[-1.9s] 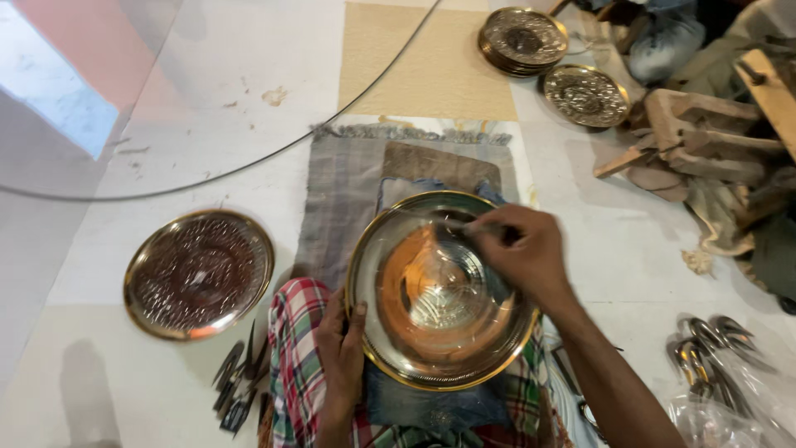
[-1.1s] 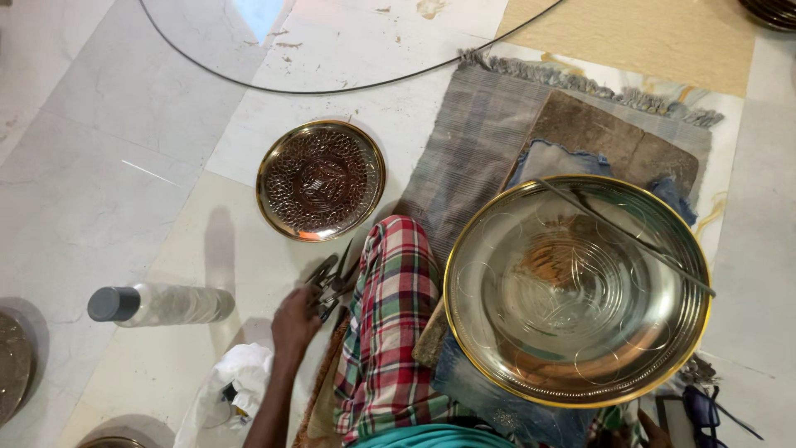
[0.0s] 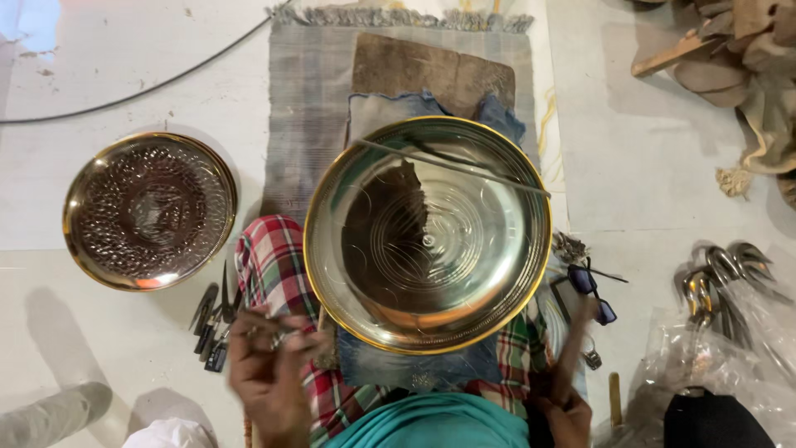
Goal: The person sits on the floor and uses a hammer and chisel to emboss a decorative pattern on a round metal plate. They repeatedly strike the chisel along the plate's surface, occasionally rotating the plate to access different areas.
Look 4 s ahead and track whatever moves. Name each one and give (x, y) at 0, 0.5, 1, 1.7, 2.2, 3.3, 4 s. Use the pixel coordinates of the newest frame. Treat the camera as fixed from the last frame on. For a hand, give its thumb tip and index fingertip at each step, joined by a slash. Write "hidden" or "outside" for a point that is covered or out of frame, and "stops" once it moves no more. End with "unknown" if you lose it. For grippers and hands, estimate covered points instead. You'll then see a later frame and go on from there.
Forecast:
small metal chisel: (274, 331) (377, 310) (385, 317) (389, 322) (396, 297) (433, 307) (426, 306)
wooden mallet stick: (572, 351) (557, 314) (446, 291) (448, 285) (459, 263) (503, 370) (503, 352)
left hand: (291, 333)/(271, 313) (384, 317)/(389, 301) (382, 341)/(374, 303) (389, 335)/(383, 307) (394, 331)/(398, 299) (404, 314)/(435, 305) (405, 323)/(431, 301)
right hand: (532, 378)/(550, 350) (532, 361)/(546, 331) (509, 343)/(465, 272) (495, 310)/(421, 254) (520, 313)/(461, 269) (497, 419)/(515, 365) (511, 395)/(521, 332)

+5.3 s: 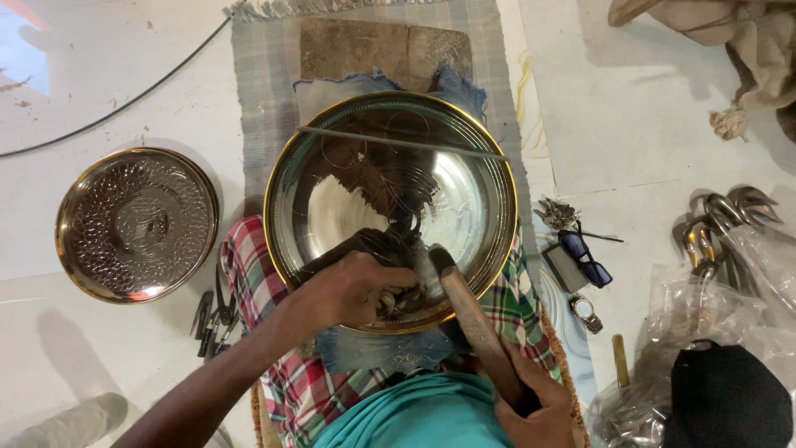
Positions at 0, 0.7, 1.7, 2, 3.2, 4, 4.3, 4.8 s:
small metal chisel: (410, 291) (411, 294) (366, 306) (362, 300) (374, 296) (374, 311) (376, 289) (401, 285)
wooden mallet stick: (493, 348) (501, 338) (481, 257) (435, 256) (452, 257) (461, 257) (439, 238) (516, 270)
left hand: (388, 307)/(420, 288) (412, 323)/(413, 295) (360, 311)/(355, 284) (357, 313)/(356, 289) (360, 305)/(364, 287) (367, 313)/(366, 285) (372, 316)/(375, 287) (375, 315)/(400, 280)
right hand: (498, 396)/(507, 343) (505, 377)/(519, 323) (510, 289)/(437, 235) (484, 291)/(432, 250) (488, 296)/(440, 231) (482, 293)/(403, 238) (487, 275)/(434, 207) (516, 319)/(515, 267)

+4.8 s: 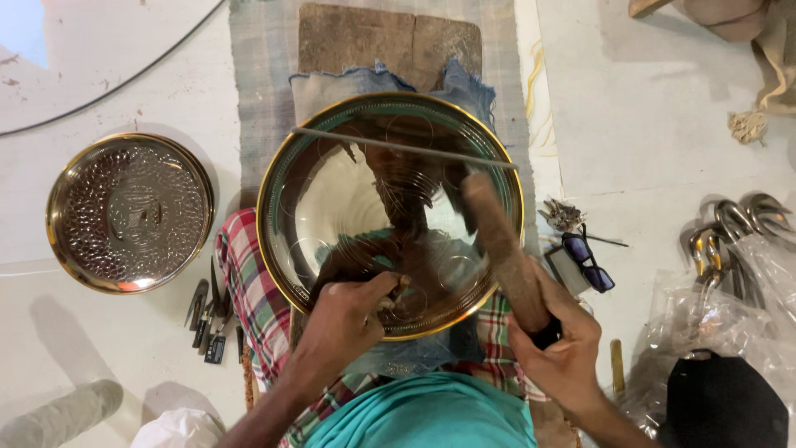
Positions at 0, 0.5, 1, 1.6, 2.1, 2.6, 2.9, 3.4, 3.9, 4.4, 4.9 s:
small metal chisel: (398, 285) (415, 290) (422, 307) (390, 285) (373, 295) (379, 267) (380, 269) (382, 270) (408, 275) (434, 280) (390, 256)
wooden mallet stick: (516, 276) (503, 336) (509, 369) (491, 296) (519, 275) (499, 318) (480, 296) (467, 253) (505, 289) (500, 343) (497, 333)
left hand: (371, 314)/(397, 280) (374, 302)/(414, 282) (375, 304)/(419, 298) (369, 313)/(388, 275) (359, 307)/(361, 276) (368, 277)/(376, 264) (369, 283)/(382, 256) (376, 291)/(377, 247) (381, 284)/(404, 251) (393, 289)/(435, 275) (367, 272)/(390, 243)
right hand: (514, 326)/(515, 274) (498, 383)/(513, 329) (502, 399)/(515, 359) (518, 339)/(500, 272) (539, 309)/(482, 248) (485, 365)/(504, 314) (487, 344)/(492, 279) (515, 305)/(477, 226) (529, 327)/(509, 259) (507, 377)/(527, 329) (494, 373)/(510, 316)

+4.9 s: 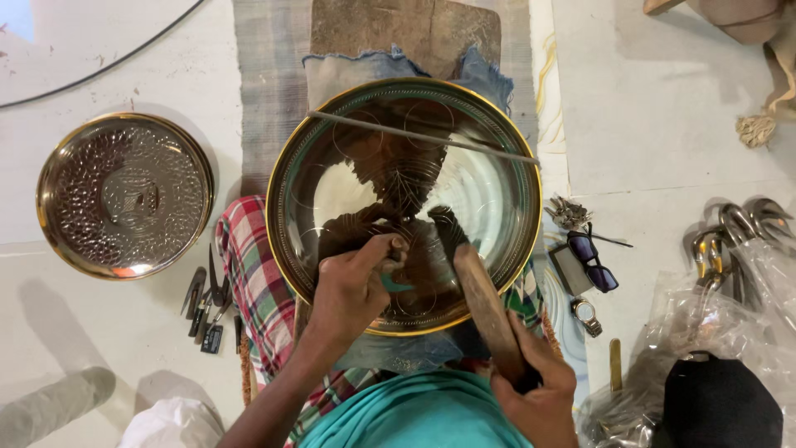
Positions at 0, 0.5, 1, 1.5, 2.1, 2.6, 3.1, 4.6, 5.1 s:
small metal chisel: (397, 249) (395, 251) (379, 264) (377, 270) (426, 264) (424, 261) (375, 266) (407, 261) (426, 271)
wooden mallet stick: (500, 330) (500, 252) (526, 247) (559, 265) (503, 319) (511, 307) (511, 249) (499, 301) (498, 329)
left hand: (372, 264)/(398, 236) (378, 277)/(394, 243) (378, 285)/(373, 249) (372, 283)/(369, 252) (374, 274)/(417, 258) (381, 274)/(413, 253) (368, 283)/(371, 248) (378, 277)/(407, 246) (382, 280)/(427, 262)
right hand: (495, 369)/(513, 314) (534, 303)/(509, 236) (538, 286)/(471, 216) (554, 297)/(474, 228) (499, 362)/(514, 306) (520, 334)/(535, 297) (531, 286)/(481, 216) (515, 343)/(512, 279) (512, 366)/(528, 324)

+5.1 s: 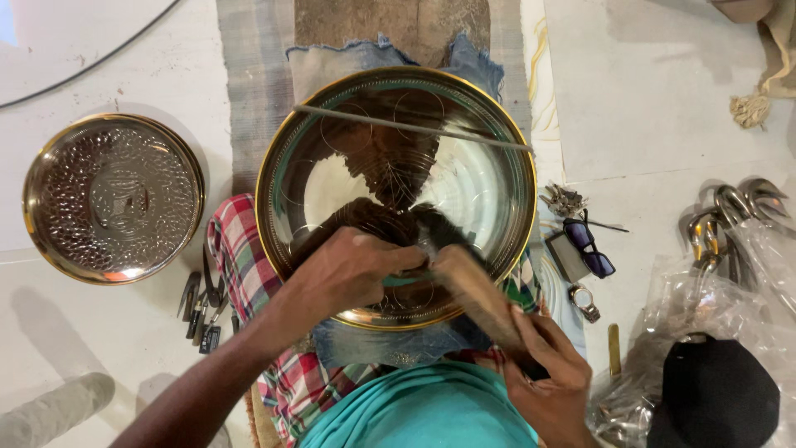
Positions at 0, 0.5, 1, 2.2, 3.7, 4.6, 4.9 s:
small metal chisel: (423, 264) (400, 253) (373, 277) (416, 267) (371, 267) (362, 290) (567, 379)
wooden mallet stick: (498, 319) (497, 282) (518, 252) (537, 292) (477, 259) (537, 374) (533, 378)
left hand: (379, 275)/(424, 255) (375, 277)/(400, 241) (367, 285)/(365, 257) (376, 287)/(415, 254) (365, 293)/(376, 260) (389, 293)/(377, 263) (500, 380)/(552, 376)
right hand: (512, 355)/(527, 312) (523, 330)/(523, 269) (539, 286)/(466, 229) (521, 322)/(533, 277) (498, 303)/(498, 245) (529, 405)/(542, 367) (554, 388)/(537, 332)

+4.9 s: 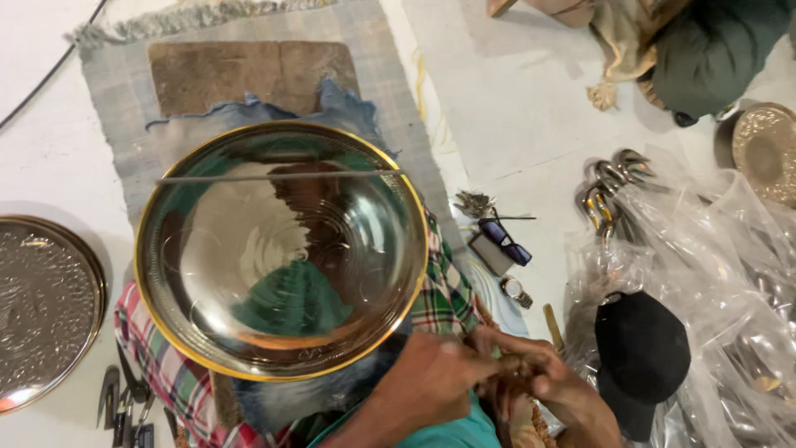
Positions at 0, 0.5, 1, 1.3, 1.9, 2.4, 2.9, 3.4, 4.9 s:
small metal chisel: (512, 367) (540, 239) (542, 272) (514, 275) (503, 271) (529, 266) (532, 291) (518, 288) (490, 259)
dark sunglasses: (505, 241) (504, 241) (533, 254) stops
grey sharpening stone: (490, 254) (490, 254) (488, 255) (489, 253) (485, 252) (491, 249) (474, 220) (481, 253) (480, 256)
left hand: (455, 387)/(499, 368) (496, 285)/(488, 279) (512, 276)/(465, 219) (497, 279)/(471, 226) (492, 300)/(489, 241) (501, 275)/(488, 205) (470, 234)/(478, 174) (467, 275)/(483, 212) (476, 294)/(476, 249)
right hand: (504, 379)/(480, 330) (520, 237)/(537, 211) (513, 253)/(547, 241) (514, 254)/(510, 240) (492, 249)/(497, 239) (521, 229)/(521, 225) (529, 259)/(525, 260) (508, 253)/(507, 248) (481, 241)/(486, 243)

